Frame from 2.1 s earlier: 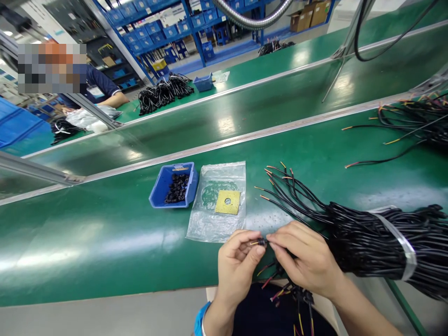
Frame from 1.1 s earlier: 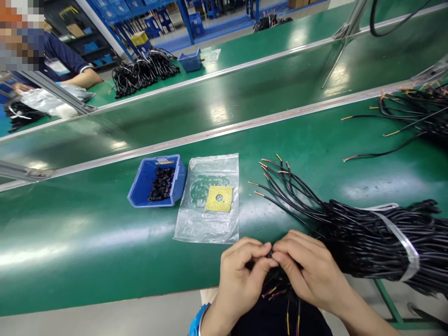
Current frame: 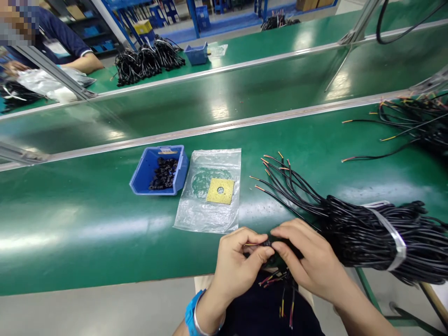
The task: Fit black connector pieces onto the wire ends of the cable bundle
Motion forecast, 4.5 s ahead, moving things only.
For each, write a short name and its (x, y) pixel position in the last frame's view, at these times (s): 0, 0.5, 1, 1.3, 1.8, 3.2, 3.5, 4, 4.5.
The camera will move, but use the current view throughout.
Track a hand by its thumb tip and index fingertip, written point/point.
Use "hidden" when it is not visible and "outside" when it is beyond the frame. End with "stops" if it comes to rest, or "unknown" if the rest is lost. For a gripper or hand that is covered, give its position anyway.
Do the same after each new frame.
black cable with stripped wires: (286, 244) (282, 249) (289, 253) (287, 263) hidden hidden hidden hidden hidden
small black connector: (269, 242) (273, 247) (272, 251) (272, 259) hidden hidden hidden hidden hidden
black cable with stripped wires: hidden hidden hidden hidden (273, 223) (258, 235) (257, 234) (257, 233) (262, 233)
small black connector: hidden hidden hidden hidden hidden hidden hidden (160, 177) (225, 187)
left hand: (273, 247)/(269, 245) (282, 253)/(279, 249) (257, 245)/(253, 231) (260, 249)/(267, 242) (286, 296)/(305, 288) (152, 182)/(162, 182) (151, 179)/(160, 175) (158, 181)/(166, 172) (220, 191)/(229, 186)
right hand: (278, 242)/(273, 241) (282, 241)/(281, 254) (281, 245)/(281, 255) (283, 262)/(286, 272) (273, 223)/(269, 207) (258, 234)/(252, 232) (259, 234)/(252, 230) stops

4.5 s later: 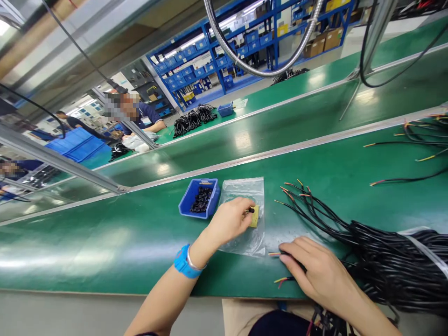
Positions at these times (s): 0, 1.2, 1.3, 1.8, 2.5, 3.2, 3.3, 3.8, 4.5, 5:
black cable with stripped wires: (288, 255) (293, 256) (294, 255) (292, 257) (299, 263) (299, 265) (303, 262) (301, 267) (305, 269) (307, 263)
small black connector: (251, 210) (268, 247) (269, 248) (275, 255) (289, 261) (290, 264) (289, 261) (293, 266) (297, 266) (291, 263)
left hand: (247, 214)/(254, 210) (268, 249)/(267, 243) (268, 250)/(267, 243) (278, 258)/(274, 251) (290, 265)/(290, 256) (296, 267)/(295, 268) (292, 262)/(290, 259) (299, 268)/(298, 267) (305, 271)/(303, 271) (284, 268)/(279, 248)
right hand: (287, 254)/(278, 250) (295, 255)/(289, 256) (295, 254)/(289, 255) (293, 258)/(290, 257) (301, 261)/(299, 269) (300, 262)/(296, 268) (300, 259)/(295, 260) (300, 260)/(297, 268) (304, 261)/(302, 273) (305, 262)/(299, 266)

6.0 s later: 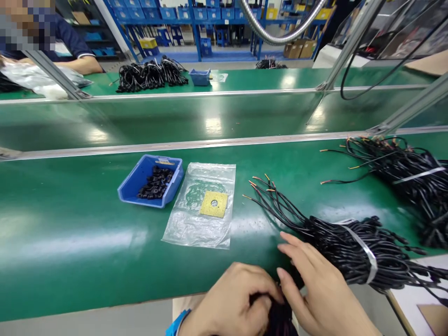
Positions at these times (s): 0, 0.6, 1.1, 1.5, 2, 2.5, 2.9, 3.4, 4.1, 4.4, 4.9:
black cable with stripped wires: hidden (275, 234) (274, 234) (274, 232) (273, 226) (253, 249) (258, 252) (255, 248) (260, 249) (262, 248) (260, 253)
small black connector: hidden hidden hidden hidden hidden hidden hidden hidden (217, 204) (221, 218) (229, 248)
left hand: (265, 307)/(287, 316) (273, 284)/(282, 269) (262, 263)/(250, 227) (262, 264)/(256, 235) (264, 269)/(260, 245) (242, 249)/(242, 237) (193, 234)/(199, 231) (154, 190)/(158, 186) (214, 208)/(224, 204) (218, 207)/(230, 191) (232, 253)/(229, 241)
right hand: (283, 266)/(276, 247) (278, 236)/(278, 218) (276, 238)/(271, 215) (276, 234)/(271, 218) (284, 225)/(276, 212) (255, 252)/(246, 243) (259, 257)/(253, 252) (256, 252)/(252, 246) (260, 250)/(255, 247) (262, 248)/(256, 245) (266, 255)/(262, 251)

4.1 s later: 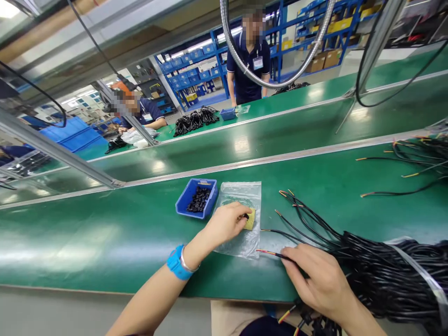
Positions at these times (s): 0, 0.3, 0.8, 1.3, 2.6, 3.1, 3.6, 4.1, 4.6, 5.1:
black cable with stripped wires: (287, 259) (288, 257) (285, 260) (283, 262) (290, 270) (290, 272) (290, 268) (291, 272) (291, 272) (292, 266)
small black connector: (246, 216) (249, 227) (256, 253) (257, 254) (281, 268) (283, 271) (284, 267) (285, 270) (285, 271) (285, 265)
left hand: (243, 219)/(252, 215) (247, 219)/(257, 204) (259, 257)/(256, 247) (259, 257)/(257, 247) (285, 276)/(282, 265) (292, 277)/(290, 269) (289, 274)/(286, 268) (293, 274)/(291, 274) (292, 277)/(289, 274) (291, 275)/(281, 250)
right hand: (287, 259)/(281, 256) (288, 257)/(282, 254) (293, 264)/(286, 258) (290, 266)/(282, 258) (293, 267)/(289, 272) (294, 271)/(294, 285) (292, 264)/(290, 272) (294, 268)/(291, 276) (292, 267)/(290, 275) (294, 266)/(290, 272)

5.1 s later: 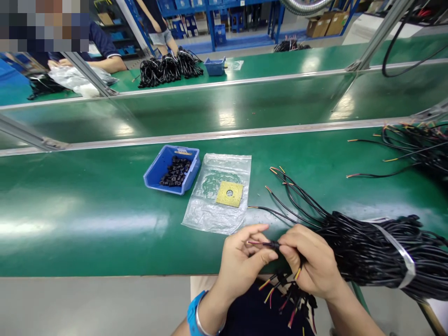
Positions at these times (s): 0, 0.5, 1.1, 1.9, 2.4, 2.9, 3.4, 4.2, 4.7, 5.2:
black cable with stripped wires: hidden hidden hidden hidden (272, 210) (268, 231) (267, 233) (278, 235) (273, 236) (271, 235)
small black connector: hidden hidden hidden hidden hidden hidden (179, 172) (217, 205) (247, 232) (246, 232)
left hand: (280, 255)/(271, 230) (282, 257)/(275, 247) (278, 258)/(268, 233) (280, 275)/(290, 280) (273, 312)/(274, 286) (179, 168)/(184, 164) (179, 172)/(183, 167) (233, 195)/(241, 185) (252, 236)/(246, 225) (250, 235)/(245, 224)
right hand: (283, 246)/(280, 252) (282, 247)/(277, 251) (282, 247)/(278, 253) (307, 253)/(288, 246) (280, 218)/(274, 210) (268, 230)/(267, 232) (270, 231)/(265, 233) (276, 233)/(268, 231) (279, 238)/(273, 239) (277, 236)/(271, 239)

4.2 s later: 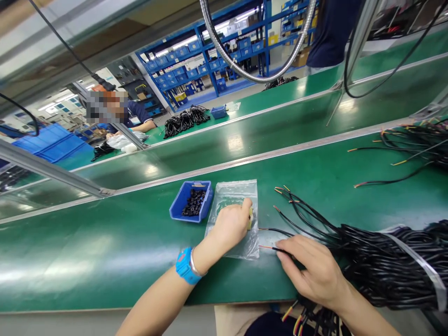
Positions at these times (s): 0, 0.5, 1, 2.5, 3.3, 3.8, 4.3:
black cable with stripped wires: (286, 252) (281, 253) (279, 252) (292, 269) (295, 272) (294, 269) (299, 267)
small black connector: (228, 229) (257, 251) (256, 252) (284, 268) (288, 271) (287, 269) (285, 264)
left hand: (243, 218)/(250, 208) (261, 255)/(256, 245) (258, 254)/(255, 245) (291, 275)/(288, 266) (295, 275)/(292, 277) (292, 273)/(288, 273) (290, 268)/(285, 267)
right hand: (284, 251)/(275, 249) (287, 255)/(279, 256) (285, 254)/(278, 256) (292, 265)/(290, 272) (295, 267)/(293, 278) (296, 262)/(293, 271) (294, 262)/(287, 263)

